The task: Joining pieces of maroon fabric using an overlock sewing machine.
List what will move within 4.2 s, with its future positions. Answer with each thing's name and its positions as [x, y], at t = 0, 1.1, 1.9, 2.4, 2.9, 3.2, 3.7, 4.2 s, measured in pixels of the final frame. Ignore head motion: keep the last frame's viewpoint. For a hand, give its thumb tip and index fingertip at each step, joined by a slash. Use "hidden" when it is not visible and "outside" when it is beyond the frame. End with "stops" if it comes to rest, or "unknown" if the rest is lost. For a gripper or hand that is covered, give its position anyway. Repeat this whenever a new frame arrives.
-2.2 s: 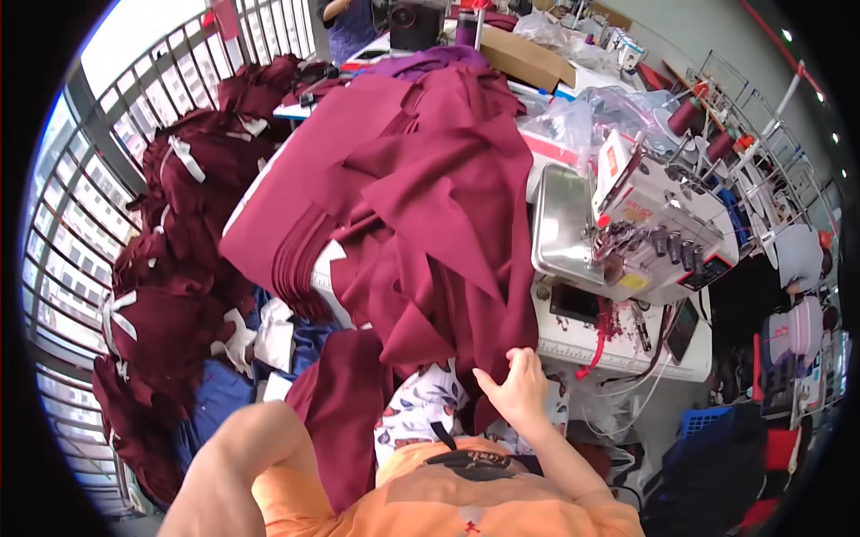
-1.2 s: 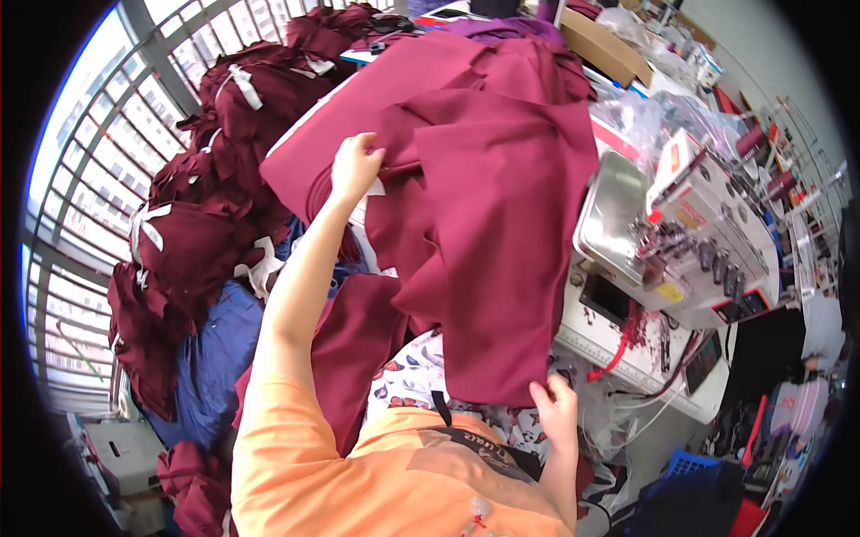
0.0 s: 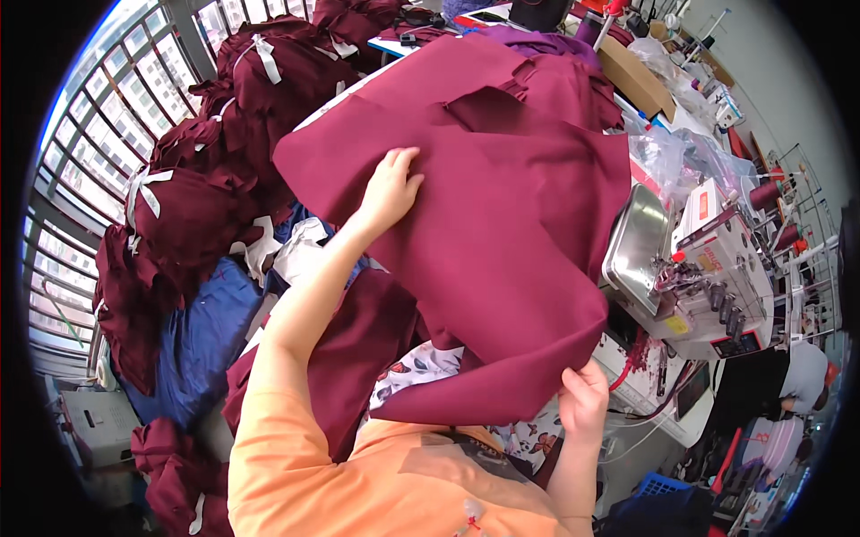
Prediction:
maroon fabric garment piece: [571, 181] [571, 181] [571, 181] [571, 181] [592, 168] [597, 299] [590, 354] [594, 262]
maroon fabric panel: [470, 255] [391, 406] [521, 242] [539, 263] [525, 250] [535, 248] [550, 303] [535, 238]
left hand: [418, 177]/[416, 152] [483, 394]/[487, 353] [718, 26]/outside [509, 17]/[501, 5] [560, 173]/[557, 173] [592, 155]/[592, 154] [618, 197]/[613, 192] [581, 31]/[578, 31]
right hand: [567, 370]/[563, 345] [491, 363]/[495, 358] [404, 365]/[424, 328] [563, 440]/[564, 425] [609, 142]/[632, 144] [601, 155]/[595, 146] [622, 220]/[618, 203] [531, 303]/[538, 294]

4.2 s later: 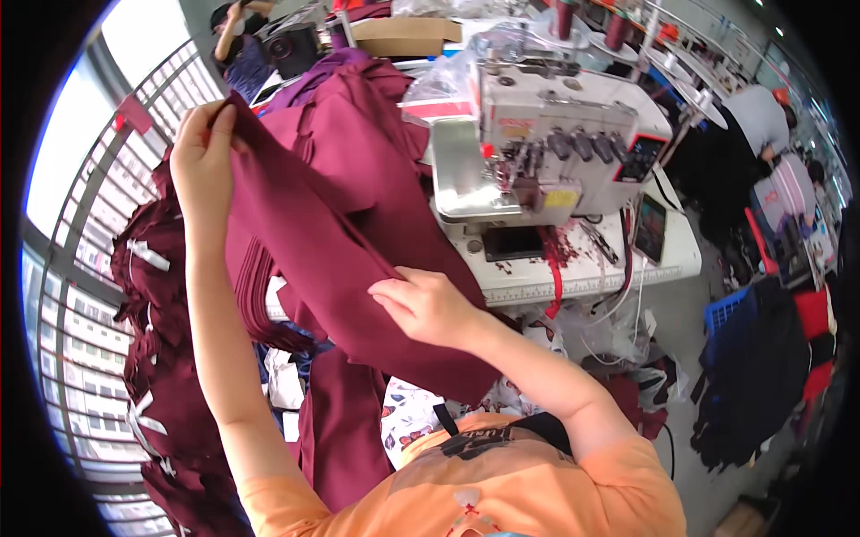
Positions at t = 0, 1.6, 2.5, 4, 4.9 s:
maroon fabric panel: [329, 262] [422, 271] [416, 241] [423, 257] [423, 244]
left hand: [231, 113]/[235, 110] [476, 199]/[475, 189] [505, 233]/[508, 194] [354, 328]/[347, 315] [326, 327]/[329, 311]
right hand: [382, 302]/[380, 291] [478, 295]/[483, 282] [483, 303]/[479, 310] [490, 277]/[487, 268] [483, 258]/[481, 254]

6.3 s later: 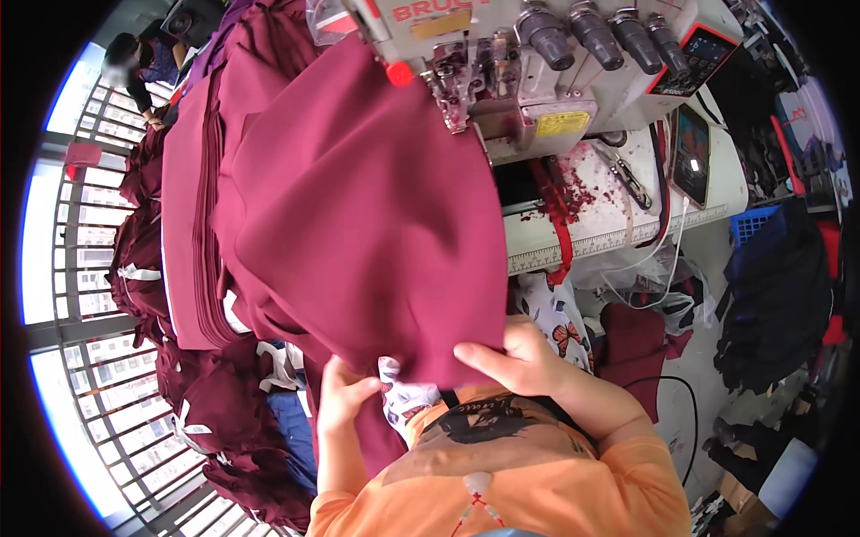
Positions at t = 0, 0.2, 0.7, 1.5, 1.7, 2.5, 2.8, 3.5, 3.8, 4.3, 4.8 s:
maroon fabric panel: [376, 222] [379, 240] [365, 224] [352, 190] [350, 190] [365, 224] [368, 210] [361, 196] [360, 188] [363, 185] [359, 196]
left hand: [380, 384]/[374, 335] [344, 339]/[376, 293] [287, 339]/[282, 288] [235, 190]/[240, 163] [244, 131]/[262, 121] [276, 309]/[261, 241] [269, 268]/[253, 200] [243, 155]/[182, 136] [455, 279]/[443, 224] [425, 299]/[417, 301] [425, 322]/[425, 318]
right hand: [461, 356]/[450, 342] [473, 366]/[444, 355] [442, 349]/[441, 330] [446, 260]/[429, 260] [439, 231]/[430, 222] [441, 346]/[434, 331] [443, 314]/[429, 306] [439, 243]/[429, 231] [433, 351]/[432, 337] [716, 158]/[716, 146] [463, 277]/[460, 231]

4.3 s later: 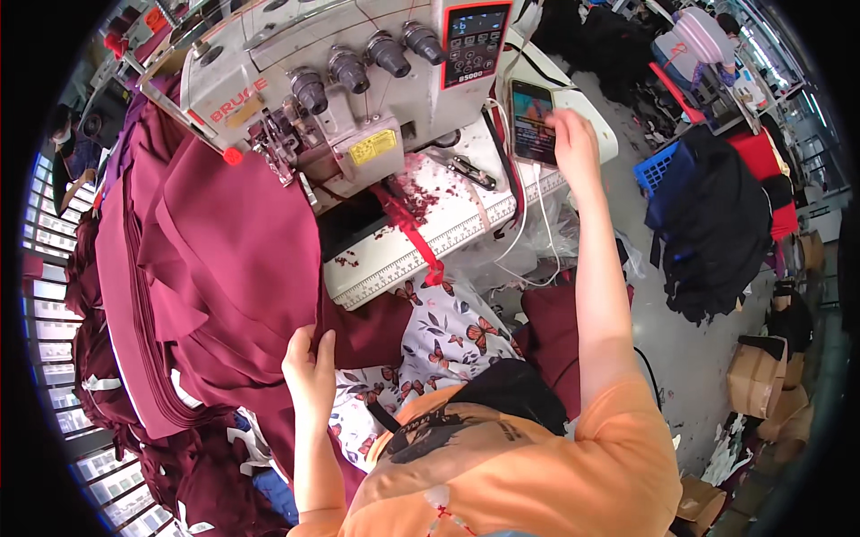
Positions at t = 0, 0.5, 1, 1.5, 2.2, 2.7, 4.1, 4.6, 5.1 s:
maroon fabric panel: [249, 248] [242, 259] [268, 291] [277, 308] [262, 300] [246, 257] [182, 212] [173, 203] [183, 212]
black smartphone with charging cable: [533, 124] [533, 124] [533, 124] [533, 124] [533, 124] [533, 124] [533, 124] [533, 124] [523, 105]
left hand: [324, 332]/[318, 335] [328, 351]/[326, 347] [369, 375]/[376, 354] [375, 386]/[381, 364] [363, 401]/[367, 381] [345, 379]/[342, 360] [243, 207]/[262, 180] [230, 171]/[235, 162] [229, 217]/[235, 192]
right hand: [562, 116]/[560, 105] [340, 301]/[331, 264] [387, 371]/[374, 351] [385, 386]/[372, 358] [332, 262]/[322, 269] [290, 249]/[278, 242] [311, 212]/[342, 231] [570, 162]/[560, 173] [546, 135]/[547, 138]

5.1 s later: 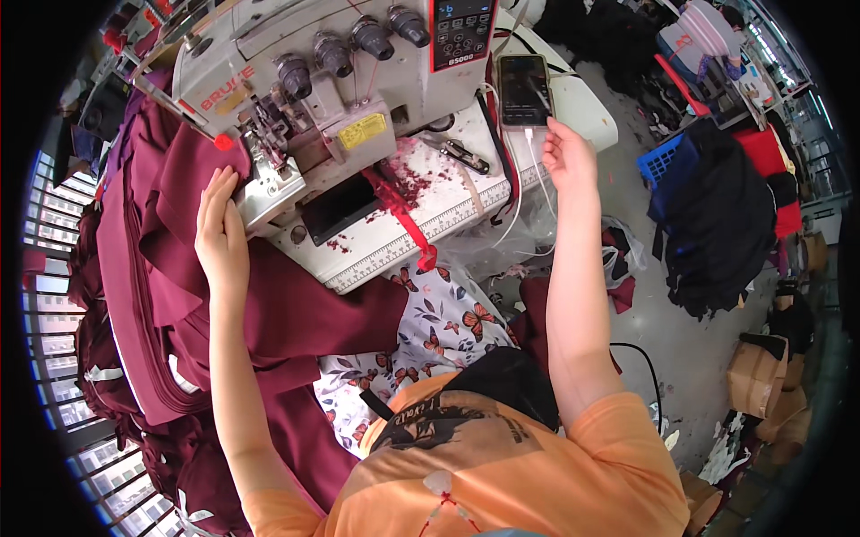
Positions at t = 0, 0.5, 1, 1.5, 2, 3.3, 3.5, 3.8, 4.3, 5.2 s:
maroon fabric panel: [181, 195] [191, 211] [191, 211] [191, 211] [191, 211] [161, 277] [248, 292] [232, 265] [260, 359] [267, 403]
black smartphone with charging cable: [524, 90] [539, 114] [484, 117] [453, 114] stops
left hand: [227, 199]/[233, 175] [434, 216]/[450, 195] [468, 198]/[472, 172] [460, 201]/[468, 173] [457, 207]/[463, 176] [258, 337]/[271, 326] [227, 317]/[238, 301] [212, 325]/[223, 310] [271, 378]/[260, 347] [221, 322]/[200, 280]
right hand: [548, 121]/[549, 125] [577, 148]/[570, 146] [557, 99]/[549, 88] [515, 87]/[504, 78] [524, 86]/[515, 66] [228, 284]/[244, 313] [406, 443]/[413, 435] [402, 386]/[400, 373] [359, 292]/[340, 285] [443, 406]/[417, 426]

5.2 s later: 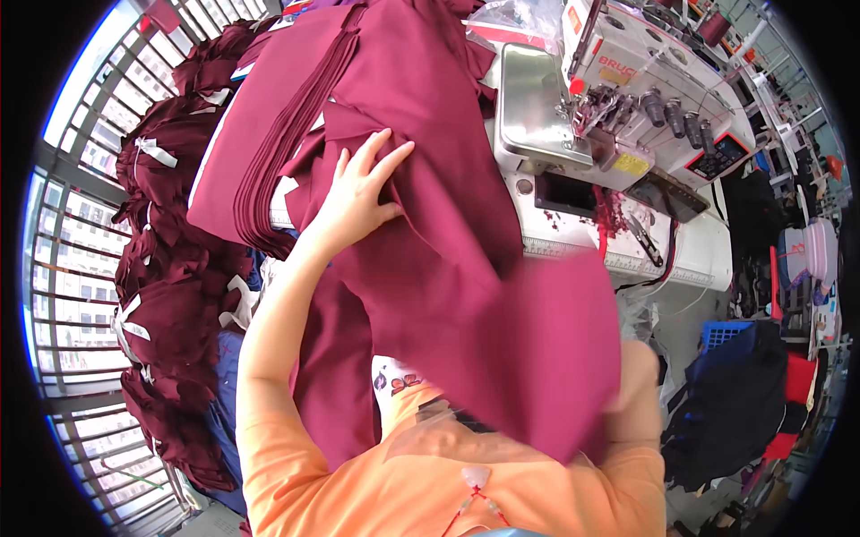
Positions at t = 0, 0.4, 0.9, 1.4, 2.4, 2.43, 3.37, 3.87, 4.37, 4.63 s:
maroon fabric panel: [457, 289] [449, 270] [417, 213] [484, 231] [498, 195] [491, 195] [473, 205] [435, 211] [465, 163] [463, 151]
left hand: [381, 194]/[409, 146] [365, 162]/[379, 141] [342, 16]/outside [524, 125]/[530, 113] [486, 268]/[483, 214] [459, 297]/[445, 238] [308, 318]/[317, 285] [263, 265]/[250, 272] [312, 105]/[305, 89] [326, 30]/[340, 20]
right hand: [577, 382]/[547, 388] [565, 335]/[568, 302] [440, 331]/[472, 326] [534, 218]/[540, 205] [541, 196]/[535, 183] [537, 188]/[530, 175] [543, 185]/[529, 165] [544, 183]/[529, 164] [550, 188]/[535, 176] [546, 193]/[534, 190]

